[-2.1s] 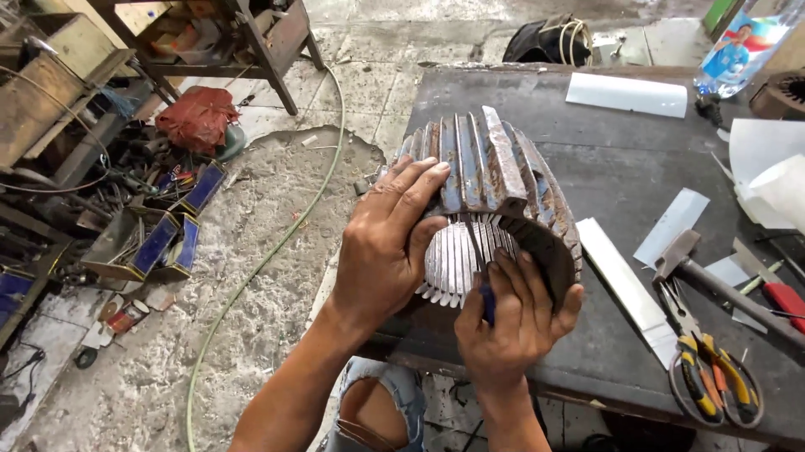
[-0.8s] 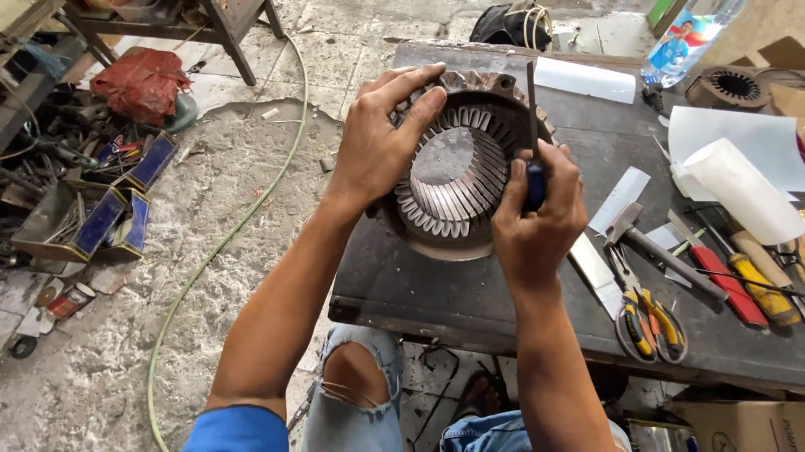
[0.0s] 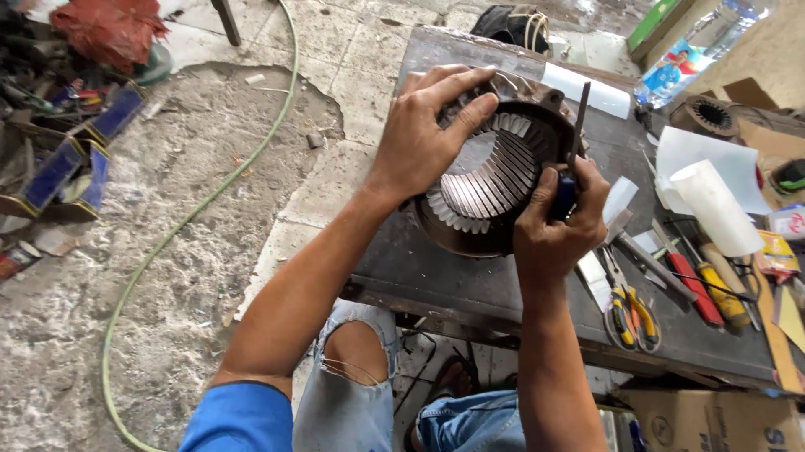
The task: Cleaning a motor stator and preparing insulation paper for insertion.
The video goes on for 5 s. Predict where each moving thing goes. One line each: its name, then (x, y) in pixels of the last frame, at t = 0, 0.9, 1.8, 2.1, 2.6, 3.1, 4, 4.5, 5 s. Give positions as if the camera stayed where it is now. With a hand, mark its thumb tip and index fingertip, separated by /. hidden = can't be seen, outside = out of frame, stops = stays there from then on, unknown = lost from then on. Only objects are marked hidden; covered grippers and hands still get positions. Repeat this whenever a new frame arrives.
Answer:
rusty blue finned motor stator: (488, 159) (514, 161) (505, 170) (514, 170) (511, 164) (528, 179) (540, 163) (520, 150) (518, 152)
thin metal file with blue handle: (572, 157) (587, 158) (584, 184) (588, 191) (578, 170) (599, 264) (595, 263) (504, 250) (494, 247)
left hand: (492, 104)/(488, 67) (507, 92)/(505, 67) (507, 139)/(493, 89) (510, 138)/(499, 92) (514, 107)/(498, 72) (547, 201)/(536, 147) (556, 177)/(543, 123) (550, 172)/(539, 117) (552, 183)/(541, 126)
right hand: (555, 172)/(574, 163) (569, 173)/(585, 162) (563, 194)/(581, 187) (565, 204)/(585, 196) (556, 187)/(577, 179) (566, 265)/(586, 259) (581, 270)/(607, 259) (501, 304)/(512, 259) (491, 290)/(500, 250)

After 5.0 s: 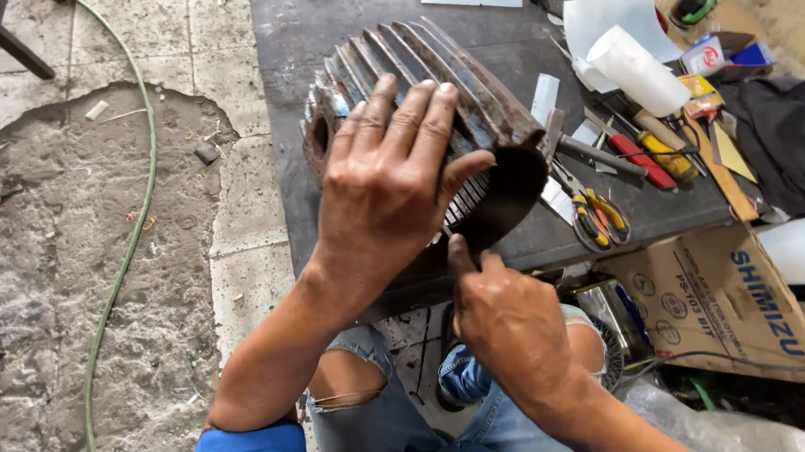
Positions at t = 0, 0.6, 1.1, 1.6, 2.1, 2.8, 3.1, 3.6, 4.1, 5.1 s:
rusty blue finned motor stator: (434, 136) (454, 133) (457, 145) (458, 110) (437, 101) (430, 100) (431, 102) (420, 97) (430, 96) (407, 115)
thin metal file with blue handle: (449, 234) (451, 228) (504, 208) (573, 182) (517, 113) (515, 65) (523, 75) (485, 61) (502, 69) (505, 33)
left hand: (491, 161)/(448, 89) (498, 161)/(456, 92) (501, 178)/(462, 107) (479, 121)/(440, 61) (445, 71)/(406, 17) (421, 21)/outside (446, 52)/outside (411, 19)/outside (427, 23)/outside (409, 39)/outside
right hand: (465, 283)/(456, 234) (468, 291)/(459, 238) (467, 274)/(451, 230) (571, 216)/(586, 181) (516, 148)/(536, 112) (513, 107)/(529, 64) (521, 119)/(534, 75) (488, 111)/(505, 67) (499, 120)/(520, 74) (482, 54)/(503, 34)

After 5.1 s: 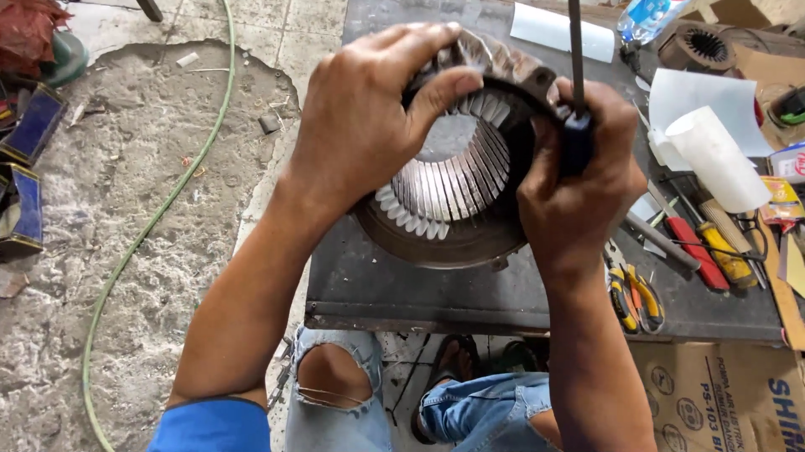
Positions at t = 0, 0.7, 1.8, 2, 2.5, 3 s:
rusty blue finned motor stator: (455, 148) (444, 147) (478, 168) (492, 166) (556, 167) (573, 167)
thin metal file with blue handle: (577, 94) (569, 93) (610, 219) (634, 268) (674, 288) (675, 277)
left hand: (476, 77)/(455, 29) (449, 297)/(426, 215) (516, 206)/(525, 140) (562, 240)/(582, 183) (666, 237)/(674, 212) (647, 244)/(684, 203)
right hand: (548, 109)/(575, 95) (554, 108)/(578, 94) (576, 222)/(609, 213) (589, 255)/(621, 253) (618, 277)/(652, 286) (628, 271)/(656, 274)

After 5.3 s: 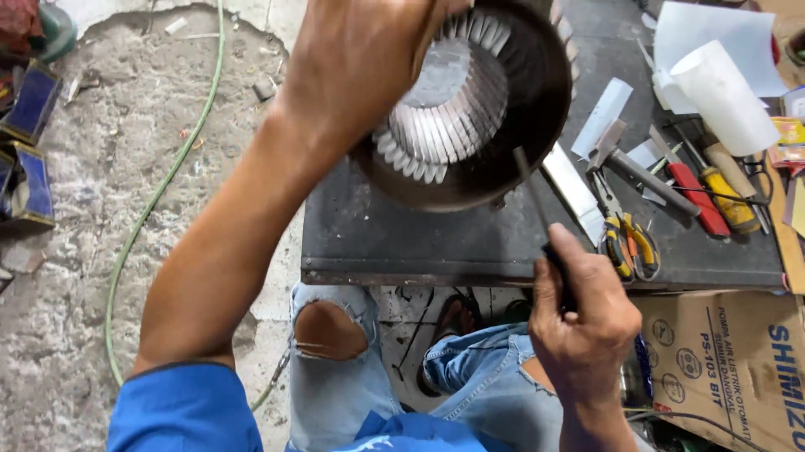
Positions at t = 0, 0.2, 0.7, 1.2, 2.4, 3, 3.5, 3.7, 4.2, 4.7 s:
rusty blue finned motor stator: (459, 94) (473, 104) (485, 119) (521, 153) (469, 168) (474, 169) (471, 162) (473, 158) (472, 149) (481, 141)
thin metal file with blue handle: (542, 223) (514, 231) (474, 238) (478, 246) (476, 253) (478, 253) (480, 254) (481, 254) (513, 268) (532, 277)
left hand: (469, 5)/(443, 25) (500, 81)/(495, 18) (531, 184)/(527, 124) (522, 266)/(523, 198) (426, 259)/(443, 241) (416, 258)/(445, 249) (416, 254)/(441, 246) (416, 254)/(440, 246) (428, 257)/(432, 253) (434, 289)/(442, 284)
right hand: (541, 264)/(556, 230) (516, 273)/(526, 234) (476, 291)/(481, 245) (474, 304)/(480, 255) (467, 283)/(471, 234) (463, 270)/(462, 237) (467, 266)/(465, 242) (468, 275)/(466, 245) (522, 331)/(523, 290) (537, 317)/(544, 285)

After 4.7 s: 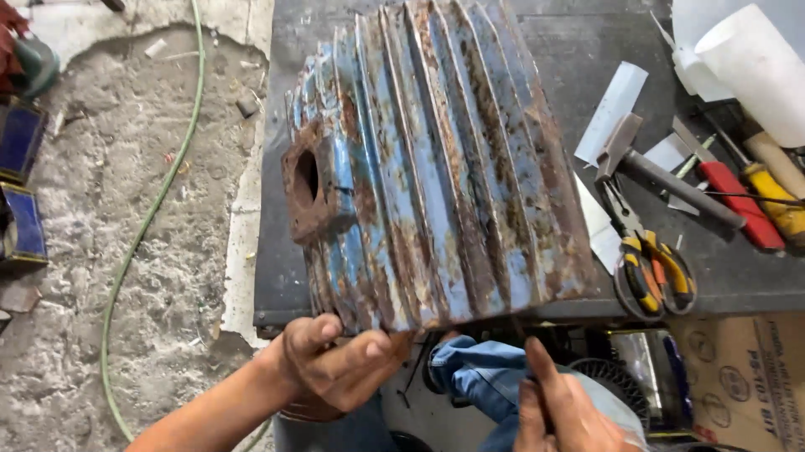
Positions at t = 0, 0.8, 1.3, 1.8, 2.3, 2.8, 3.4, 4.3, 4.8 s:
rusty blue finned motor stator: (438, 176) (434, 180) (434, 199) (434, 212) (433, 221) (427, 257) (426, 219) (431, 168) (427, 164)
thin metal file with blue handle: (522, 334) (523, 340) (486, 339) (487, 340) (495, 341) (446, 303) (438, 290) (626, 329) (576, 306)
left hand: (393, 365)/(405, 355) (440, 326)/(441, 339) (473, 334)/(454, 281) (501, 335)/(451, 275) (469, 343)/(455, 292) (402, 337)/(396, 362) (388, 317)/(394, 344) (405, 327)/(358, 354) (493, 414)/(497, 405)
right hand: (532, 385)/(536, 346) (529, 364)/(535, 329) (503, 423)/(512, 381) (501, 438)/(511, 386) (510, 440)/(519, 388) (449, 386)/(454, 341) (435, 365)/(434, 319) (630, 394)/(642, 350) (550, 275)/(563, 260)

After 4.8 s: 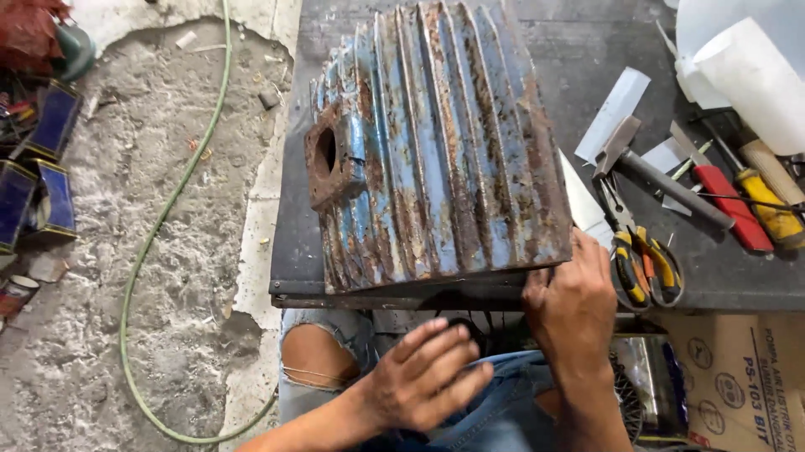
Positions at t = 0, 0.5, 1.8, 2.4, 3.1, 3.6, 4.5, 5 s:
rusty blue finned motor stator: (438, 151) (423, 157) (441, 177) (431, 207) stops
thin metal file with blue handle: (568, 292) (533, 276) stops
white insulation paper strip: (582, 201) (582, 201) (687, 250) (518, 451) (450, 380) (432, 377) (436, 388) (431, 392)
left hand: (480, 374)/(483, 364) (490, 302)/(448, 286) (490, 308)/(442, 254) (445, 373)/(444, 354) (455, 372)/(461, 352) (440, 370)/(451, 367) (441, 377)/(449, 369) (443, 371)/(446, 365)
right hand: (545, 260)/(559, 247) (654, 274)/(669, 256) (678, 319)/(674, 324) outside (465, 370)/(463, 357) (463, 373)/(457, 363) (442, 387)/(442, 375) (447, 390)/(445, 381)

